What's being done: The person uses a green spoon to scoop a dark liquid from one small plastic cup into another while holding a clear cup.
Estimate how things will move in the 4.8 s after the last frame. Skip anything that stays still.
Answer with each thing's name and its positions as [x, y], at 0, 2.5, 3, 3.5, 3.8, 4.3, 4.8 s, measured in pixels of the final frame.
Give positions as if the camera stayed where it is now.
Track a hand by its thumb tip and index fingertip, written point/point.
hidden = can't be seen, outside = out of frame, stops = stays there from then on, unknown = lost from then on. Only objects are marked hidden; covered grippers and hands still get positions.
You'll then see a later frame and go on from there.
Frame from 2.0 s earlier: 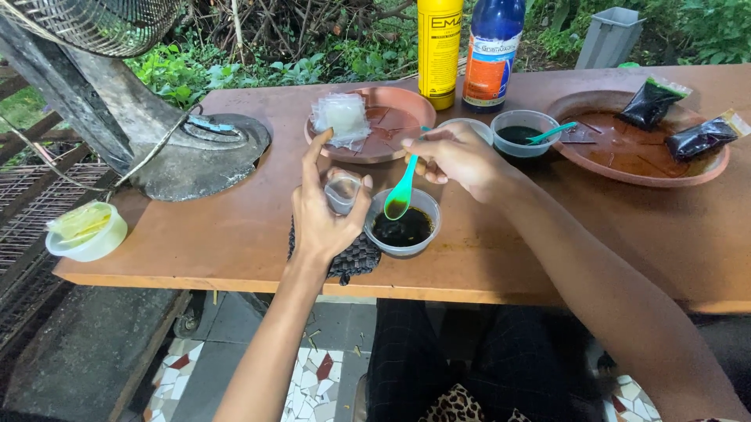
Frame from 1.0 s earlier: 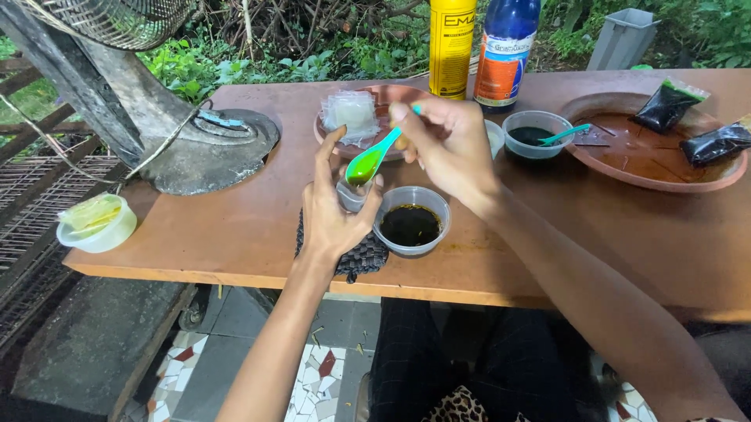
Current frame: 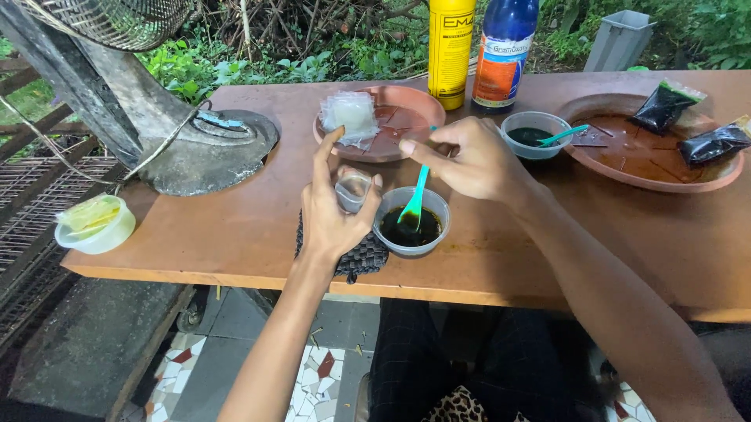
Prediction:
small clear plastic cup: [353, 192] [367, 186] [367, 186] [357, 183] stops
left hand: [378, 185]/[346, 132] [390, 173]/[356, 124] [390, 172]/[357, 126] [385, 174]/[343, 121] stops

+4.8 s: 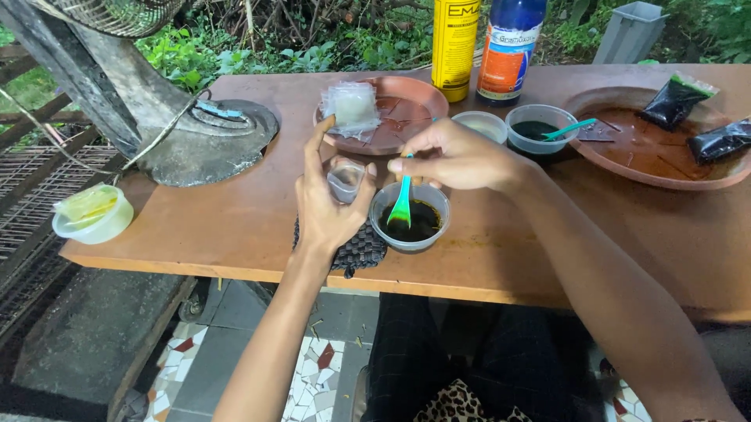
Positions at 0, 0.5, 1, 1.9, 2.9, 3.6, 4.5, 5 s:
green plastic spoon: [404, 198] [423, 161] [391, 137] [425, 119] [407, 192] [416, 160] [369, 149] [411, 159]
right hand: [398, 168]/[402, 181] [428, 117]/[427, 129] [404, 92]/[404, 104] [457, 64]/[444, 94] [402, 145]/[407, 169] [420, 114]/[420, 129] [383, 110]/[386, 134] [421, 106]/[418, 126]

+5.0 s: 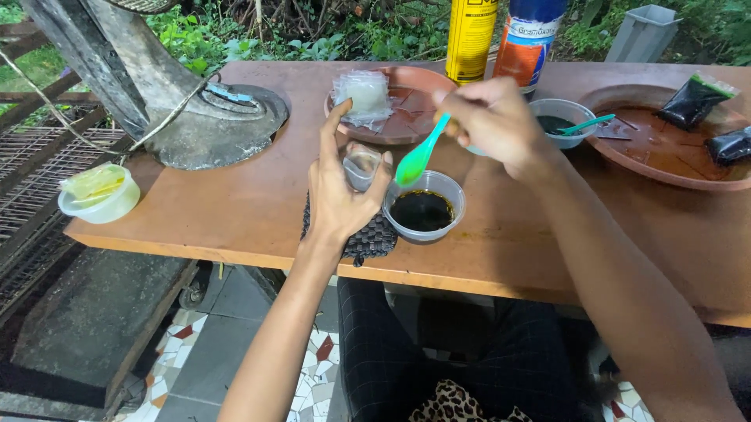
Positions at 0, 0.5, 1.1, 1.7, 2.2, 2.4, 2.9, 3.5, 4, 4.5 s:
green plastic spoon: [425, 149] [421, 184] [427, 168] [424, 131] [383, 137] [384, 136] [430, 122] [423, 179] stops
right hand: [439, 94]/[435, 115] [421, 136]/[418, 150] [428, 122]/[428, 137] [437, 84]/[438, 101] [392, 111]/[390, 112] [402, 106]/[397, 107] [455, 66]/[444, 96] [426, 131]/[419, 142] [426, 139]/[418, 152] [426, 137]/[420, 150]

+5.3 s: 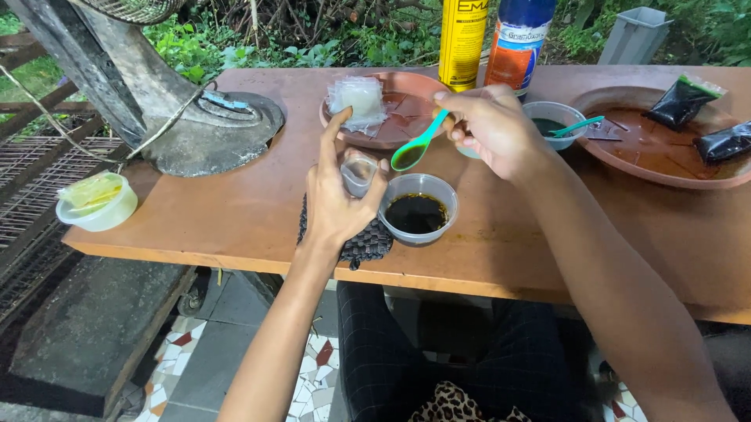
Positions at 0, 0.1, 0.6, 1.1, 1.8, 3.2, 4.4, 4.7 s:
green plastic spoon: [425, 140] [420, 135] [379, 143] [422, 122] [417, 186] [412, 133] [426, 132] [425, 139]
right hand: [435, 99]/[435, 114] [433, 93]/[434, 110] [392, 107]/[386, 115] [451, 68]/[439, 99] [419, 146]/[413, 160] [427, 91]/[426, 103] [448, 73]/[440, 103] [436, 99]/[436, 118]

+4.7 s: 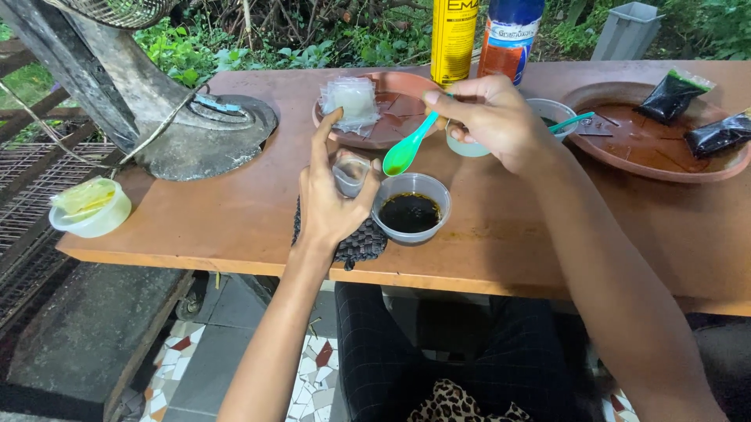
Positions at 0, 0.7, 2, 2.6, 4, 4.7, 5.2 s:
green plastic spoon: [415, 138] [413, 187] [417, 141] [377, 136] [407, 185] [411, 189] [419, 158]
right hand: [426, 98]/[426, 117] [413, 153]/[411, 153] [428, 101]/[429, 115] [395, 93]/[392, 102] [412, 139]/[407, 153] [413, 149]/[408, 154] [423, 116]/[422, 132]

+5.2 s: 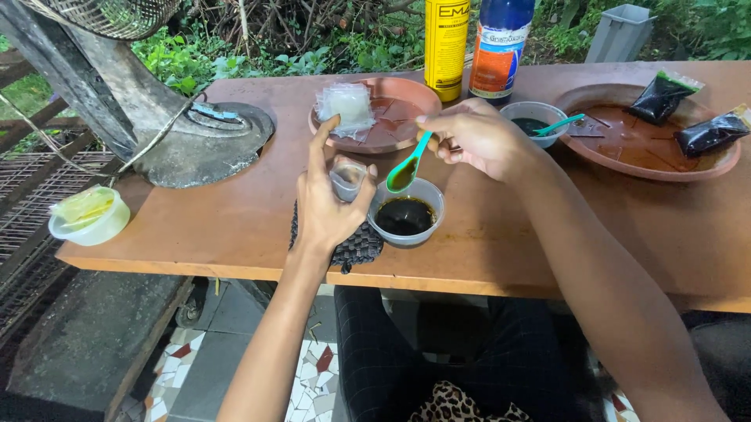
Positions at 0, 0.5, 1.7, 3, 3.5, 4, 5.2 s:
green plastic spoon: [413, 161] [391, 136] [407, 172] [404, 190] [410, 175] [406, 134] [405, 186]
right hand: [417, 120]/[416, 135] [406, 93]/[404, 106] [411, 123]/[408, 137] [406, 149]/[402, 164] [414, 131]/[411, 144] [424, 86]/[416, 102] [407, 142]/[403, 154]

